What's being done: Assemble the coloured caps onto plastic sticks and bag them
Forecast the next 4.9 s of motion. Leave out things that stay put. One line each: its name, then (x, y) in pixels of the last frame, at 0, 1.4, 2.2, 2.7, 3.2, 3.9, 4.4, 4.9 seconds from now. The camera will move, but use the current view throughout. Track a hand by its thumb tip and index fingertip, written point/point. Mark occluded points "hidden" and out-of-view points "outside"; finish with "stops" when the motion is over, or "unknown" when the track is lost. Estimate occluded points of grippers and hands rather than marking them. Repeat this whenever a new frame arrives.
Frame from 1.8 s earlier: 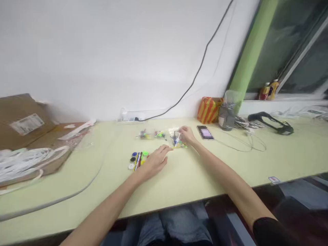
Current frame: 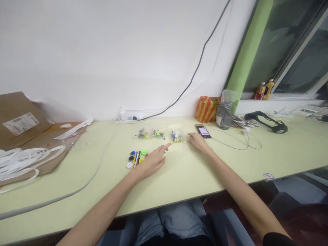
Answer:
empty clear plastic bag: (188, 141) (159, 140) (160, 140) (162, 143) (163, 147) (163, 148) (139, 134) (155, 142)
left hand: (165, 158)/(172, 145) (155, 140)/(153, 134) (144, 146)/(156, 131) (154, 144)/(162, 138) (151, 147)/(166, 138) (153, 152)/(165, 138) (141, 138)/(136, 121) (155, 149)/(152, 128)
right hand: (189, 141)/(188, 135) (166, 143)/(163, 134) (170, 140)/(165, 142) (168, 142)/(164, 143) (165, 149)/(157, 147) (161, 158)/(151, 157) (155, 155)/(151, 151) (158, 144)/(162, 129)

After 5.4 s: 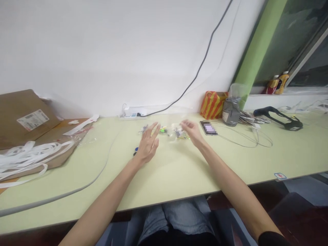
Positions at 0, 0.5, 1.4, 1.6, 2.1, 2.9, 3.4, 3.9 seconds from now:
empty clear plastic bag: (177, 130) (195, 131) (195, 134) stops
green cap: (148, 149) (148, 149) (150, 146) (154, 138) (149, 135) (147, 132) (150, 135) (151, 136)
left hand: (158, 139)/(161, 125) (137, 135)/(145, 130) (142, 138)/(148, 139) (154, 141)/(154, 134) (150, 137)/(152, 133) (149, 135)/(148, 132) (153, 138)/(152, 136) (153, 139)/(152, 137)
right hand: (182, 125)/(182, 127) (197, 132)/(200, 123) (151, 147)/(150, 147) (155, 140)/(153, 141) (154, 136)/(154, 134) (153, 146)/(154, 148) (158, 144)/(157, 146) (160, 145)/(159, 146)

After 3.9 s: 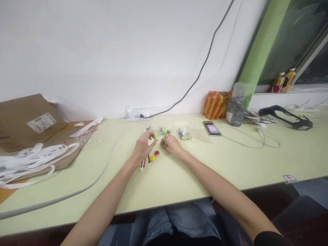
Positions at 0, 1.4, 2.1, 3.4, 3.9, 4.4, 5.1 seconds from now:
green cap: (154, 137) (157, 139) (167, 141) (167, 145) (167, 143) (165, 143) (174, 145)
green plastic stick: hidden hidden (170, 137) (164, 142) (166, 139) (163, 140) (171, 145)
left hand: (156, 140)/(155, 138) (158, 141)/(158, 140) (168, 144)/(169, 140) (173, 147)/(170, 144) (169, 146)/(173, 141) (168, 144)/(171, 143) (158, 151)/(157, 150)
right hand: (163, 145)/(162, 147) (213, 126)/(208, 127) (171, 135)/(169, 135) (168, 143)/(170, 144) (169, 142)/(172, 143) (168, 142)/(170, 142) (175, 141)/(173, 142)

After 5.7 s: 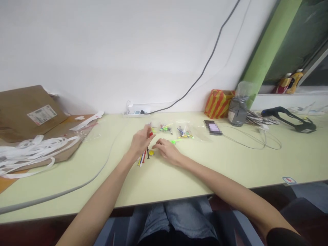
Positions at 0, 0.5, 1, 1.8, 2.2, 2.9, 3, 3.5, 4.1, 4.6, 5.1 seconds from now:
red cap: (151, 135) (151, 130) (148, 129) (141, 125) (160, 136) (167, 140) (167, 140) (166, 139) (163, 138) (170, 149) hidden
red plastic stick: (144, 158) (144, 158) (144, 158) (146, 152) (176, 130) (168, 139) (164, 140) (166, 140) (165, 138) (169, 148) (168, 148)
left hand: (154, 134)/(152, 132) (153, 132)/(154, 129) (150, 131)/(151, 128) (144, 127)/(143, 124) (162, 137)/(161, 136) (170, 143)/(170, 140) (170, 143)/(170, 141) (170, 142)/(168, 139) (168, 140)/(169, 137) (153, 133)/(156, 131) (148, 133)/(151, 132)
right hand: (160, 149)/(152, 150) (158, 147)/(147, 149) (157, 148)/(147, 149) (147, 149)/(148, 150) (176, 130)/(178, 133) (168, 137)/(168, 140) (168, 136)/(169, 140) (169, 137)/(170, 141) (169, 135)/(169, 137) (172, 146)/(170, 148) (170, 147)/(170, 149)

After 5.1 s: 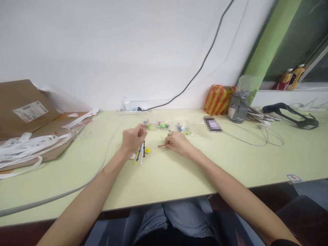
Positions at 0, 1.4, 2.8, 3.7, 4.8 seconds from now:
yellow cap: (148, 151) (158, 132) stops
yellow plastic stick: (136, 159) hidden (164, 127) (161, 129) (156, 129)
left hand: (143, 130)/(146, 128) (158, 136)/(157, 133) (159, 135)/(160, 131) (164, 134)/(161, 133) (163, 133)/(160, 131)
right hand: (167, 145)/(167, 147) (162, 134)/(164, 136) (166, 128)/(168, 127) (163, 130)/(161, 131) (170, 133)/(159, 129)

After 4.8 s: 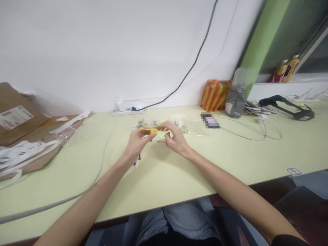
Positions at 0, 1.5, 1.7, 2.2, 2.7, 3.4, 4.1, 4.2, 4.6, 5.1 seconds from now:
yellow cap: (153, 131) hidden hidden hidden (168, 150) stops
yellow plastic stick: (149, 130) (158, 152) (160, 153) (166, 156) stops
blue cap: hidden hidden hidden hidden (129, 148) (133, 138) (137, 131) (136, 130) (133, 127) hidden
left hand: (157, 133)/(156, 131) (135, 137)/(143, 138) (135, 136)/(141, 138) (134, 133)/(140, 134) (130, 141)/(129, 144) (134, 140)/(136, 138) (140, 131)/(138, 130) (140, 131)/(138, 128) (133, 130)/(138, 125) (134, 129)/(139, 129)
right hand: (166, 133)/(154, 130) (168, 150)/(167, 150) (167, 146)/(160, 148) (153, 157)/(141, 157) (148, 156)/(135, 147) (147, 155)/(138, 148) (149, 155)/(144, 155) (150, 154)/(142, 153) (137, 155)/(137, 155) (133, 151)/(133, 153)

